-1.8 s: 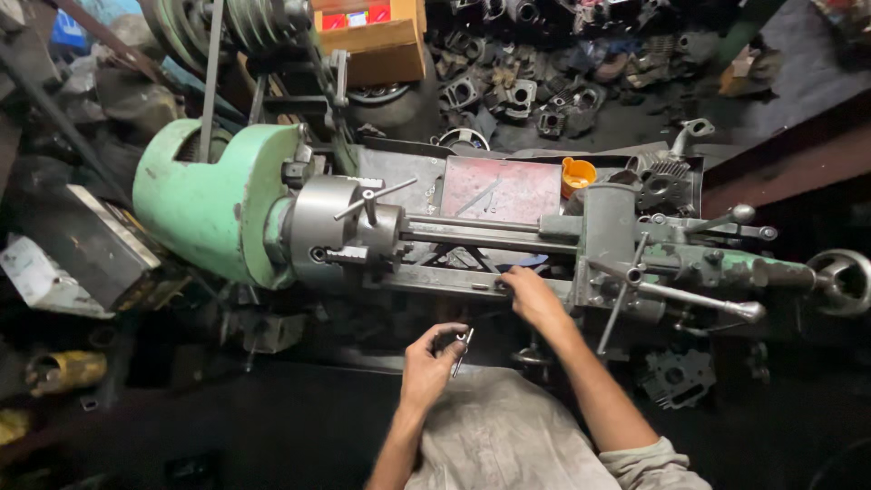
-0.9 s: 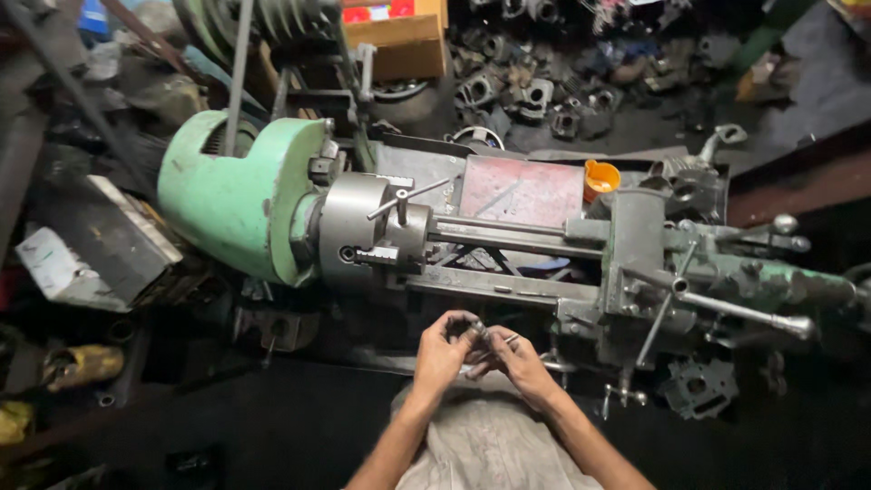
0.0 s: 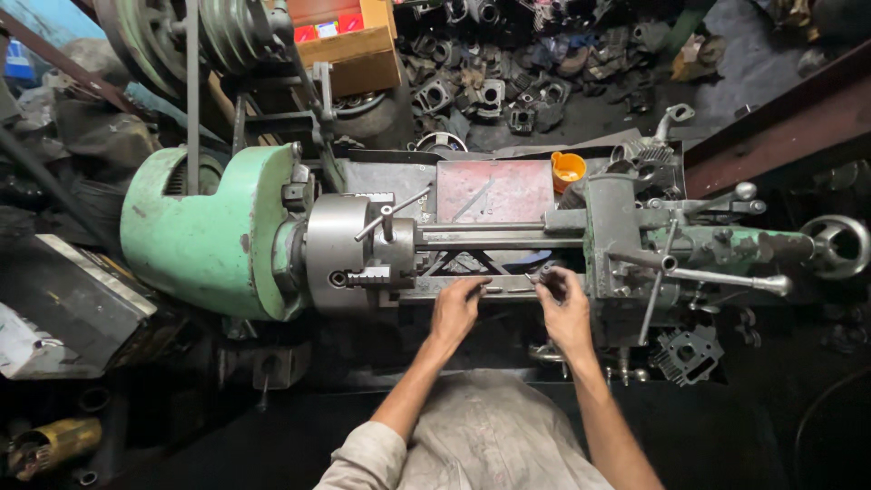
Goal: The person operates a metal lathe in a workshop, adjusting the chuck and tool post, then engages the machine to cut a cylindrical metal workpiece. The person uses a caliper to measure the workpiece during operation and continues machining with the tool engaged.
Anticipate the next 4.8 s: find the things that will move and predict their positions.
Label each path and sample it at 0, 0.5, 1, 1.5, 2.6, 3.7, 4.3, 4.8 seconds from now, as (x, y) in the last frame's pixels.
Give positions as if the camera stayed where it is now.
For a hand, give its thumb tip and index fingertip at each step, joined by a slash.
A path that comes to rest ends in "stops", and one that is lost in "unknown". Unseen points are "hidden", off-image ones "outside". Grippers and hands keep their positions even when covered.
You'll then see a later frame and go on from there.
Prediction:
small T-handle tap wrench: (546, 279) (526, 246) (534, 245) (485, 235) (500, 234) stops
small cylindrical metal workpiece: (483, 289) (479, 290) (481, 291) (483, 293) (503, 333) (523, 280) (490, 291) hidden
left hand: (482, 290)/(487, 277) (481, 292)/(485, 280) (484, 295)/(487, 284) (486, 295)/(487, 283) (403, 245)/(395, 228) (378, 242)/(374, 230) (371, 250)/(368, 236) (368, 253)/(369, 243)
right hand: (538, 284)/(547, 270) (522, 252)/(530, 237) (526, 253)/(537, 235) (500, 237)/(485, 225) (504, 340)/(499, 337) (520, 283)/(526, 274) (496, 304)/(485, 290) (506, 316)/(501, 317)

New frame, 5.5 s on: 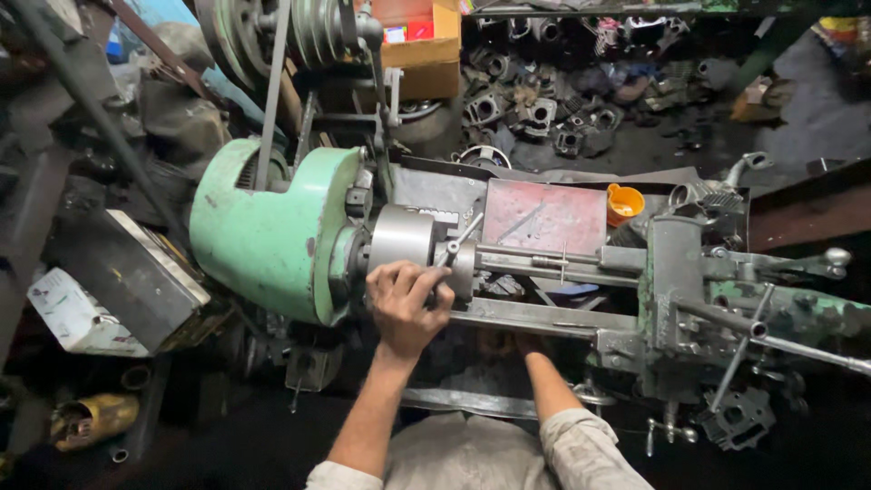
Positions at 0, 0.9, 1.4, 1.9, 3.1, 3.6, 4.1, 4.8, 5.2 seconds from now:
T-handle chuck key: (453, 246) (447, 253) (448, 251) (446, 245) (462, 244) (454, 253) (448, 245) (451, 245) (463, 262)
small cylindrical metal workpiece: hidden (517, 384) (536, 319) (539, 327) (501, 281) (490, 281) stops
left hand: (440, 280)/(442, 271) (437, 285)/(440, 277) (436, 285)/(439, 278) (448, 260)/(413, 205) (478, 260)/(459, 243) (485, 300)/(480, 276) (445, 218)/(438, 195) (459, 220)/(440, 195) (478, 268)/(484, 243)
right hand: (503, 290)/(502, 287) (505, 398)/(504, 403) (531, 322)/(536, 309) (546, 342)/(547, 327) (507, 281)/(506, 274) (490, 285)/(486, 276) stops

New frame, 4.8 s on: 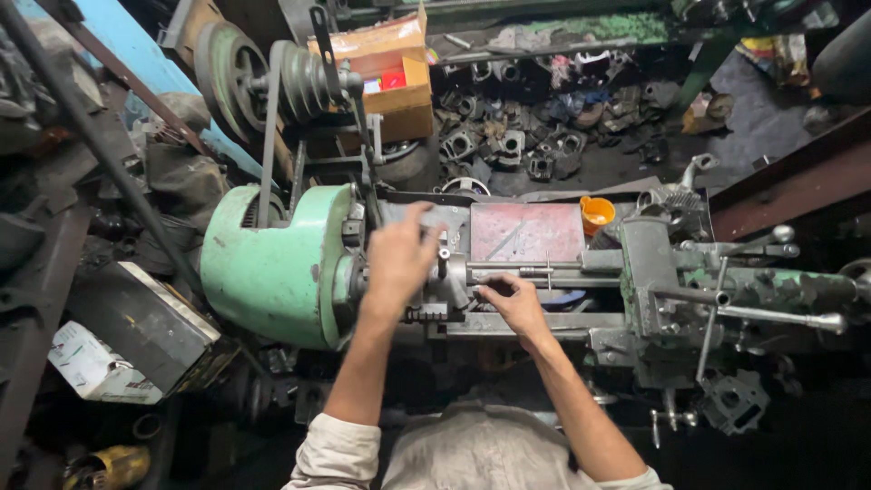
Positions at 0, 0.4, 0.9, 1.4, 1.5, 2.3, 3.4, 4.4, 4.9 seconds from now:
T-handle chuck key: (444, 253) (455, 267) (455, 247) (442, 259) (443, 258) (381, 334) (425, 339) (453, 421) (489, 396)
round steel lathe chuck: (422, 279) (422, 279) (422, 279) (422, 279) (422, 279) (401, 252) (405, 287) stops
left hand: (449, 229)/(430, 208) (470, 271)/(474, 247) (460, 253)/(454, 239) (439, 283)/(467, 256) (434, 281)/(466, 257) (394, 328)/(384, 334) (337, 390)/(330, 387) (444, 438)/(455, 420) (462, 399)/(464, 381)
right hand: (481, 291)/(480, 284) (481, 292)/(482, 286) (480, 293)/(483, 285) (481, 296)/(482, 286) (482, 297)/(484, 282) (411, 345)/(386, 316) (423, 354)/(428, 338) (467, 431)/(439, 402) (491, 407)/(482, 394)

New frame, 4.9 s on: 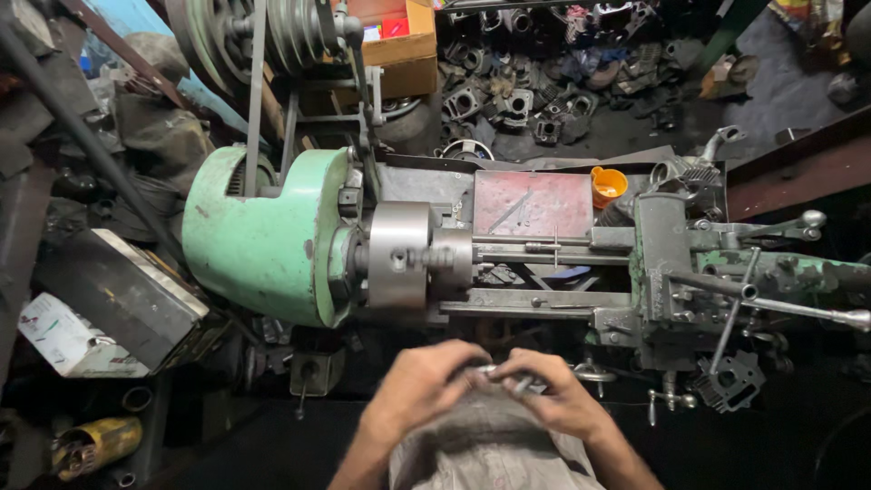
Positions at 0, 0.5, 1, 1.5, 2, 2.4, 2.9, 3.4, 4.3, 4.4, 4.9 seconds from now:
T-handle chuck key: (501, 374) (554, 304) (529, 257) (531, 233) (519, 259) (530, 256) (546, 257) (542, 264) (512, 263) (514, 260) (530, 254)
left hand: (474, 377)/(476, 358) (406, 218)/(390, 207) (413, 315)/(398, 323) (410, 324)/(391, 340) (363, 359)/(342, 350) (350, 360)/(305, 351) (356, 337)/(350, 332) (368, 297)/(363, 293) (337, 385)/(286, 365) (336, 384)/(291, 368) (343, 380)/(301, 361)
right hand: (502, 384)/(493, 371) (537, 306)/(539, 301) (522, 265)/(520, 252) (519, 243)/(518, 229) (511, 267)/(509, 249) (522, 266)/(522, 249) (538, 270)/(538, 254) (534, 275)/(536, 261) (506, 274)/(507, 255) (508, 271)/(509, 251) (522, 267)/(522, 251)

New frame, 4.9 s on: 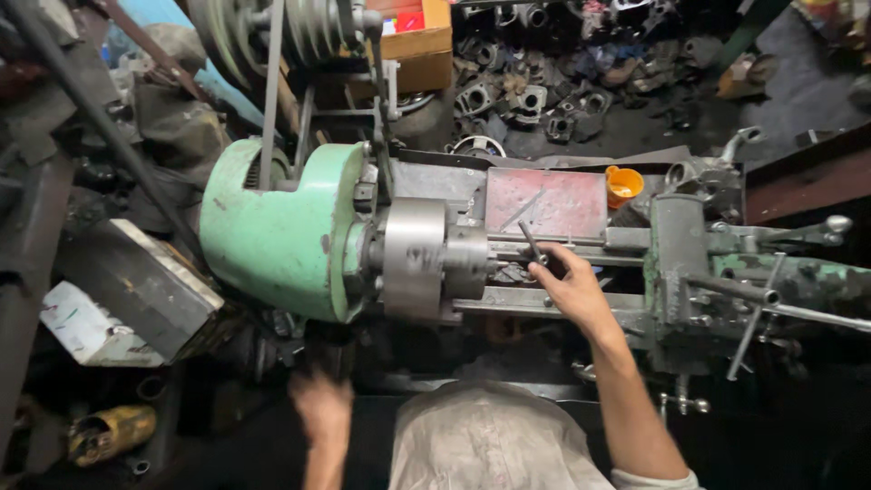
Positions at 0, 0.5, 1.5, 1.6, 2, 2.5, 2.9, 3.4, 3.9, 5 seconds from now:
T-handle chuck key: (539, 256) (553, 289) (530, 246) (522, 261) (524, 261) (549, 260) (558, 264) (547, 261) (538, 243) (548, 258)
left hand: (348, 379)/(307, 359) (380, 335)/(371, 327) (375, 324)/(373, 314) (367, 337)/(365, 330) (347, 373)/(305, 359) (345, 368)/(315, 358) (370, 340)/(368, 334) (397, 319)/(387, 305) (394, 325)/(384, 311) (349, 376)/(306, 357)
right hand: (531, 269)/(531, 253) (543, 298)/(542, 284) (521, 257)/(520, 244) (514, 267)/(515, 254) (516, 273)/(516, 258) (538, 268)/(539, 254) (549, 274)/(550, 261) (537, 272)/(536, 260) (527, 255)/(527, 239) (541, 270)/(544, 252)

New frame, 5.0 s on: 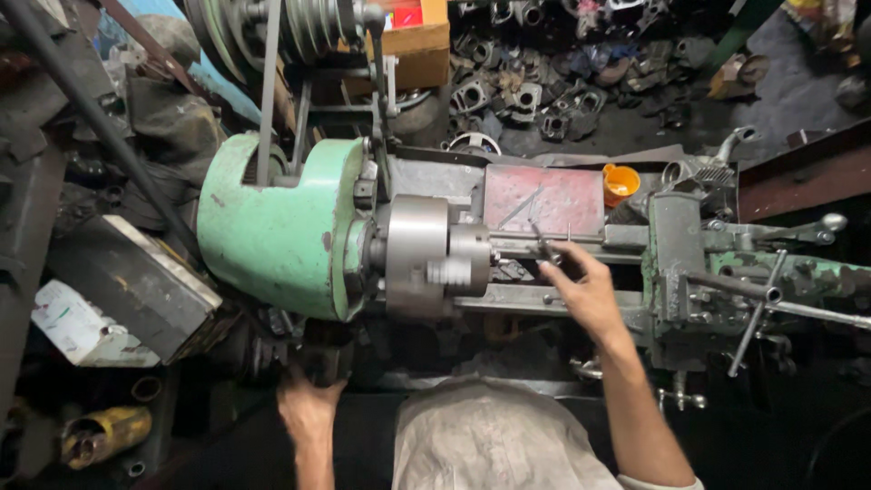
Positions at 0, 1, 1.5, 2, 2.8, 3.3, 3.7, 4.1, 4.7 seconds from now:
T-handle chuck key: (548, 255) (550, 264) (556, 238) (544, 250) (562, 251) (567, 255) (533, 267) (496, 264) (468, 268)
left hand: (346, 373)/(303, 354) (389, 316)/(382, 305) (395, 318)/(396, 306) (352, 342)/(343, 335) (342, 371)/(297, 356) (337, 331)/(328, 330) (364, 324)/(350, 314) (407, 301)/(380, 276) (436, 282)/(458, 255)
right hand: (542, 266)/(544, 248) (541, 274)/(542, 257) (542, 246)/(546, 230) (534, 257)/(537, 240) (551, 258)/(557, 244) (557, 264)/(563, 249) (536, 286)/(538, 267) (503, 276)/(491, 255) (485, 288)/(473, 262)

